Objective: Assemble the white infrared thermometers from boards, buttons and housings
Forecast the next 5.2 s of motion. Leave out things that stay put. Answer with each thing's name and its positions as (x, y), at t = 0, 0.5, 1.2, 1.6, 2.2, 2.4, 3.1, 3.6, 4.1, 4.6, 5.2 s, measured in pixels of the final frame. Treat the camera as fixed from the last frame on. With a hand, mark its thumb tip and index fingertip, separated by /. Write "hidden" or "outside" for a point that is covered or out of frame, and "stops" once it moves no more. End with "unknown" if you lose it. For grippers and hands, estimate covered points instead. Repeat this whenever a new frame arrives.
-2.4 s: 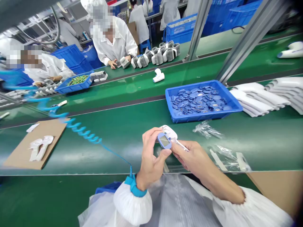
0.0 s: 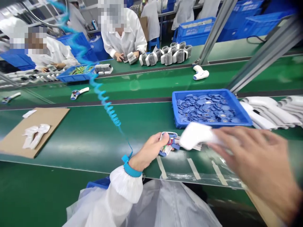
white thermometer body with circuit board: (172, 143) (179, 149) (169, 146) (166, 151) (166, 148) (168, 147) (163, 134) (158, 131) (161, 135) (161, 135) (164, 132)
white housing cover: hidden (178, 150) (168, 148) (166, 151) (166, 148) (168, 147) hidden hidden hidden hidden hidden
left hand: (172, 133)/(175, 142) (180, 157)/(174, 138) (178, 156)/(168, 153) (172, 156)/(168, 149) (175, 156)/(170, 147) (174, 153)/(167, 143) (161, 140)/(158, 137) (164, 131)/(163, 132) (169, 137)/(167, 133) (168, 138)/(168, 135) (169, 137)/(171, 126)

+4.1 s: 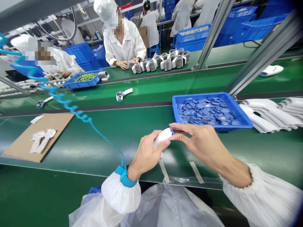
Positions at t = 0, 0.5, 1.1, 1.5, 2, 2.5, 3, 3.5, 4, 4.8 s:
white thermometer body with circuit board: (162, 138) (162, 138) (165, 136) (165, 136) (164, 138) (164, 137) (163, 135) (163, 136) (163, 138) (175, 162)
small blue oval cap: (172, 131) (173, 133) (175, 131) (175, 131) (188, 132) (180, 129) (188, 128) (177, 131) (176, 134) hidden
white thermometer body with circuit board: (124, 95) (124, 95) (124, 95) (124, 95) (124, 95) (124, 95) (124, 95) (124, 95) (124, 95) (131, 115)
left hand: (169, 139)/(168, 136) (169, 140)/(168, 138) (170, 140)/(171, 129) (170, 140)/(170, 130) (171, 141)/(170, 134) (172, 138)/(171, 131) (171, 137)/(169, 131) (172, 139)/(172, 129) (172, 139)/(172, 131) unknown
right hand: (175, 133)/(168, 127) (173, 135)/(167, 127) (179, 132)/(170, 124) (175, 134)/(169, 124) (182, 133)/(176, 126) (179, 128)/(171, 126) (187, 123)/(180, 126) (179, 132)/(168, 125) (176, 136)/(165, 127) (188, 157)/(182, 152)

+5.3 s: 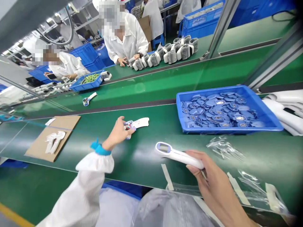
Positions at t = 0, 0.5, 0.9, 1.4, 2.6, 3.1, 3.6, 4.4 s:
white thermometer body with circuit board: (179, 156) (173, 163) (164, 166) (165, 183) (140, 145) (118, 87) stops
white thermometer body with circuit board: (135, 125) (126, 142) stops
white thermometer body with circuit board: (89, 98) (89, 98) (89, 98) (89, 98) (89, 98) (115, 108) (145, 120) (185, 154)
left hand: (134, 127)/(127, 119) (172, 134)/(169, 143) (159, 128)/(161, 145) (180, 155)/(169, 162) (149, 137)/(152, 132) unknown
right hand: (191, 164)/(187, 156) (176, 155)/(178, 154) (166, 164)/(167, 165) (173, 177)/(174, 172) (163, 150)/(164, 144) unknown

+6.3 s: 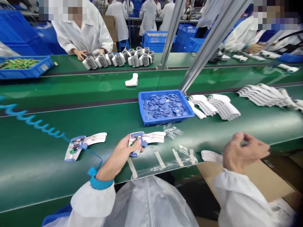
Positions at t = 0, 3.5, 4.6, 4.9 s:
white thermometer body with circuit board: (144, 140) (56, 196) (136, 160) (113, 159)
white housing cover: (212, 156) (132, 165) (143, 160) (129, 155)
left hand: (142, 138)/(142, 139) (121, 176)/(131, 157) (140, 165)/(137, 149) (142, 158)/(138, 151)
right hand: (232, 132)/(228, 129) (147, 168)/(151, 158) (147, 172)/(141, 161) (131, 137)/(138, 148)

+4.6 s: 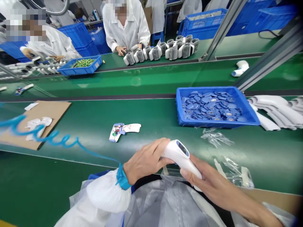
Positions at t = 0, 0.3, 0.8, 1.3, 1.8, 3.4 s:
white thermometer body with circuit board: (182, 159) (171, 149) (174, 148) (155, 138) (158, 126) (173, 143)
white housing cover: (182, 160) (171, 151) (173, 149) hidden hidden hidden
left hand: (177, 164)/(172, 147) (179, 157)/(174, 149) (182, 156)/(175, 149) (151, 143)/(155, 133) (165, 129)/(162, 126) (168, 121)/(162, 136)
right hand: (184, 174)/(175, 160) (173, 133)/(177, 146) (178, 126)/(176, 143) (190, 105)/(187, 104) (186, 105)/(182, 105) (173, 148)/(171, 144)

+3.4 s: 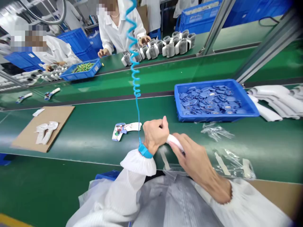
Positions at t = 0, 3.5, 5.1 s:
white thermometer body with circuit board: (172, 140) (203, 49) (203, 49)
left hand: (166, 119)/(162, 134) (221, 141)/(221, 143) (204, 156)/(195, 158)
right hand: (172, 144)/(170, 142) outside outside

